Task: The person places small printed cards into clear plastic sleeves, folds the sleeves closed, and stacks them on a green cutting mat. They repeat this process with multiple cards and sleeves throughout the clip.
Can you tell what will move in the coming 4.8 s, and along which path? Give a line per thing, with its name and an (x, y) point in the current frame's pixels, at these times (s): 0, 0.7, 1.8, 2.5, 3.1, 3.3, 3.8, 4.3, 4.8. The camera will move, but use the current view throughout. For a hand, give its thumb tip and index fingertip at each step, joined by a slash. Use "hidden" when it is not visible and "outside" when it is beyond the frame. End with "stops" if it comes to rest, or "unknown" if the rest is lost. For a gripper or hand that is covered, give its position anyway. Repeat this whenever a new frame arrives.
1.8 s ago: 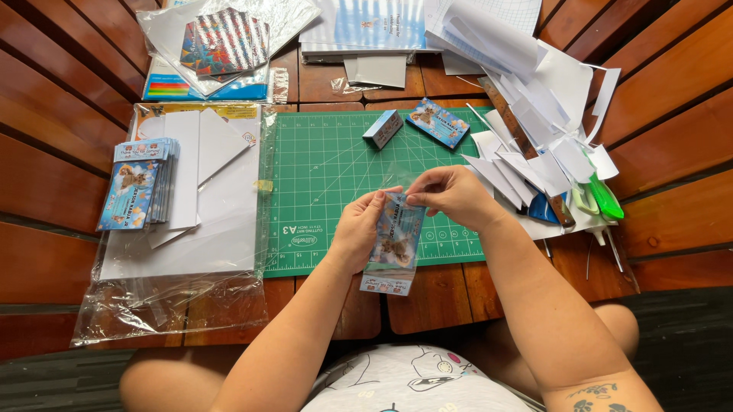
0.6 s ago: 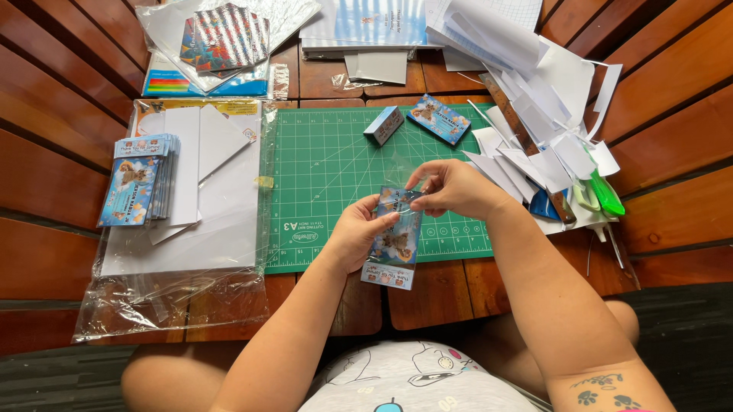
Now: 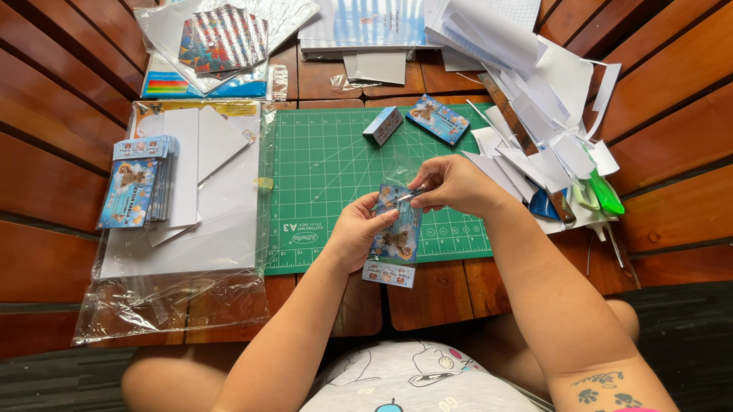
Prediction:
blue printed card in clear sleeve: (395, 232) (396, 236) (369, 188) stops
left hand: (403, 213)/(400, 196) (405, 218)/(404, 197) (396, 229)/(398, 213) (399, 235)/(399, 214) stops
right hand: (411, 207)/(413, 189) (411, 202)/(414, 191) (425, 248)/(410, 246) (421, 252)/(407, 254) (422, 249)/(411, 250) (422, 250)/(412, 251) (419, 251)/(418, 250) (416, 249)/(414, 249) (574, 162)/(569, 166)

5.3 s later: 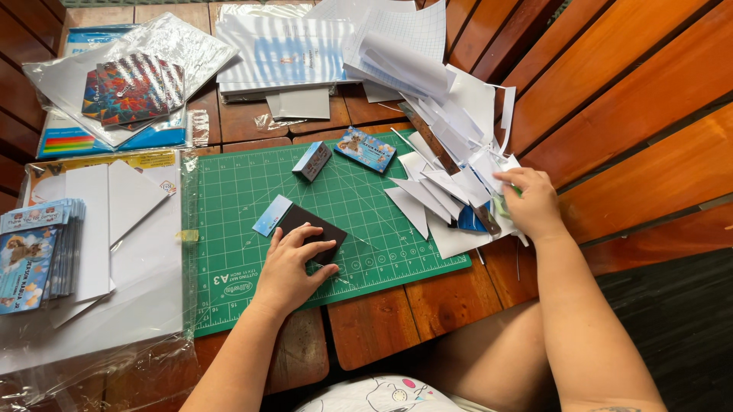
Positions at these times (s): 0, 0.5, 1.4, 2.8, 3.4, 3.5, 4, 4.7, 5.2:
blue printed card in clear sleeve: (302, 225) (307, 233) (312, 239) (319, 230) stops
left hand: (336, 270)/(335, 245) (290, 235)/(267, 215) (285, 233)/(276, 210) (292, 216)/(280, 191) (323, 308)/(324, 277) (325, 299)/(323, 281) (307, 263)/(303, 264) (310, 256)/(305, 260) (308, 260)/(288, 250)
right hand: (507, 187)/(497, 176) (401, 193)/(395, 177) (309, 232)/(317, 216) (333, 200)/(324, 196) (340, 272)/(336, 236) (352, 311)/(339, 253) (341, 263)/(338, 261) (342, 258)/(352, 234) (340, 257)/(350, 239)

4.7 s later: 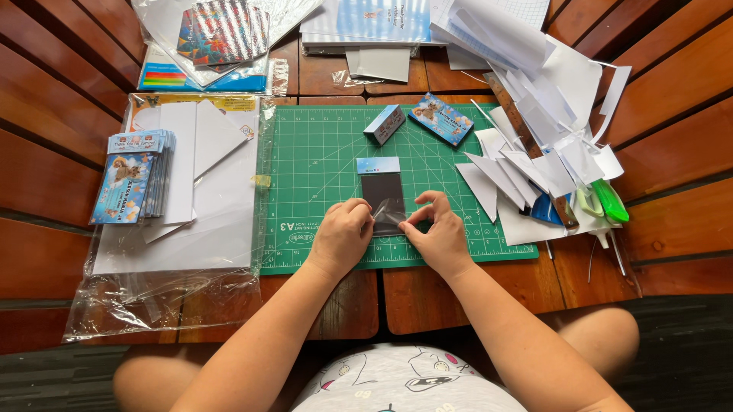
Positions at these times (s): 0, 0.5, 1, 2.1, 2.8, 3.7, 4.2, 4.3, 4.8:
blue printed card in clear sleeve: (381, 197) (382, 197) (382, 197) (383, 197) (382, 198) (382, 198) (291, 193) (179, 170) (124, 180)
left hand: (372, 220)/(367, 223) (369, 224)/(352, 210) (372, 221)/(373, 225) (362, 225)/(362, 204) (385, 248)/(361, 203) (382, 236)/(346, 186) (266, 224)/(270, 208) (165, 212)/(161, 194) (212, 209)/(197, 188)
right hand: (404, 227)/(420, 204) (403, 226)/(417, 210) (403, 224)/(416, 209) (413, 227)/(405, 201) (400, 199)/(409, 203) (372, 170)/(373, 165) (395, 174)/(390, 149) (410, 180)/(403, 164) (398, 219)/(395, 214)

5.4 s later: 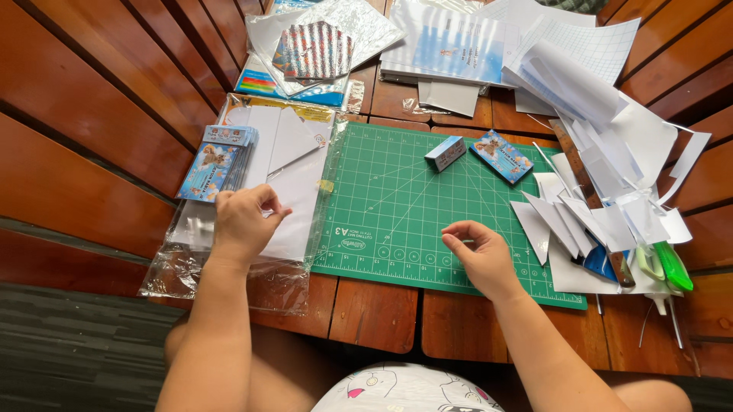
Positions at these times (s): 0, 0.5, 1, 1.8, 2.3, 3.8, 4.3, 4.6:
clear plastic sleeve: hidden (401, 239) (429, 222) (421, 212) (426, 215) stops
left hand: (291, 215)/(275, 215) (389, 253)/(385, 226) (382, 214)/(369, 209) (415, 234)/(417, 214) (454, 236)/(462, 214) (461, 237)/(465, 212) (462, 236)/(460, 208) (463, 238)/(459, 212)
right hand: (444, 237)/(444, 233) (419, 235)/(425, 233) (486, 222)/(492, 221) (466, 217)/(477, 202) (485, 230)/(494, 212) (482, 230)/(484, 217) (481, 225)/(482, 220) (459, 162)/(460, 146)

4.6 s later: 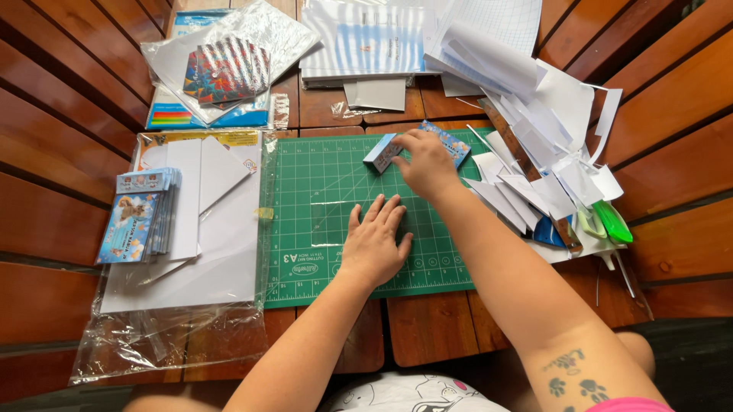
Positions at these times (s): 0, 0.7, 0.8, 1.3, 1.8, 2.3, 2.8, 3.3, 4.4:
folded blue header label: (384, 151) (381, 144) (386, 137) (422, 282) (401, 306) (408, 301) (414, 307) (419, 311) (420, 313)
left hand: (411, 236)/(404, 210) (410, 236)/(404, 208) (410, 235)/(404, 208) (438, 279)/(429, 269) (412, 296)/(400, 291) (400, 271)/(403, 268) (403, 286)/(406, 283) (406, 290)/(411, 287) (407, 291)/(412, 288)
right hand: (395, 159)/(393, 143) (374, 158)/(386, 124) (376, 151)/(390, 120) (428, 263)/(422, 228) (408, 280)/(410, 279) (401, 276)/(402, 270) (407, 287)/(411, 277) (411, 292)/(414, 281) (411, 293)/(413, 280)

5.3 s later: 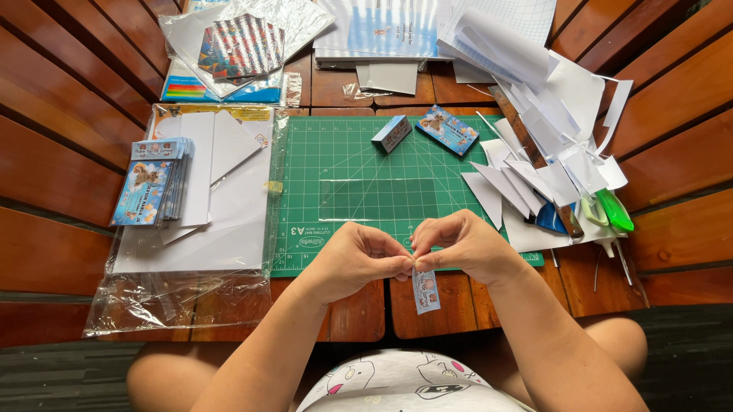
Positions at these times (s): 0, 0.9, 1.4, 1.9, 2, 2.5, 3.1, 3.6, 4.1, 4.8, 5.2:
folded blue header label: (425, 287) (428, 288) (419, 245) (397, 232) (399, 229) (404, 232) (402, 233) (401, 249) (424, 226) (501, 228) (493, 223)
left hand: (414, 268)/(417, 265) (416, 269)/(417, 267) (401, 233)/(402, 232) (398, 228)/(400, 227) (404, 226)/(400, 226) (400, 226)/(400, 230) (382, 229)/(386, 233) (410, 252)/(403, 237) (410, 236)/(401, 242) (416, 208)/(420, 190) (416, 212)/(419, 188)
right hand: (416, 271)/(419, 258) (417, 272)/(421, 259) (406, 237)/(415, 231) (412, 221)/(409, 224) (413, 220)/(407, 223) (421, 213)/(416, 219) (426, 213)/(421, 217) (409, 260)/(414, 240) (421, 239)/(431, 222) (496, 227)/(534, 198) (485, 223)/(492, 207)

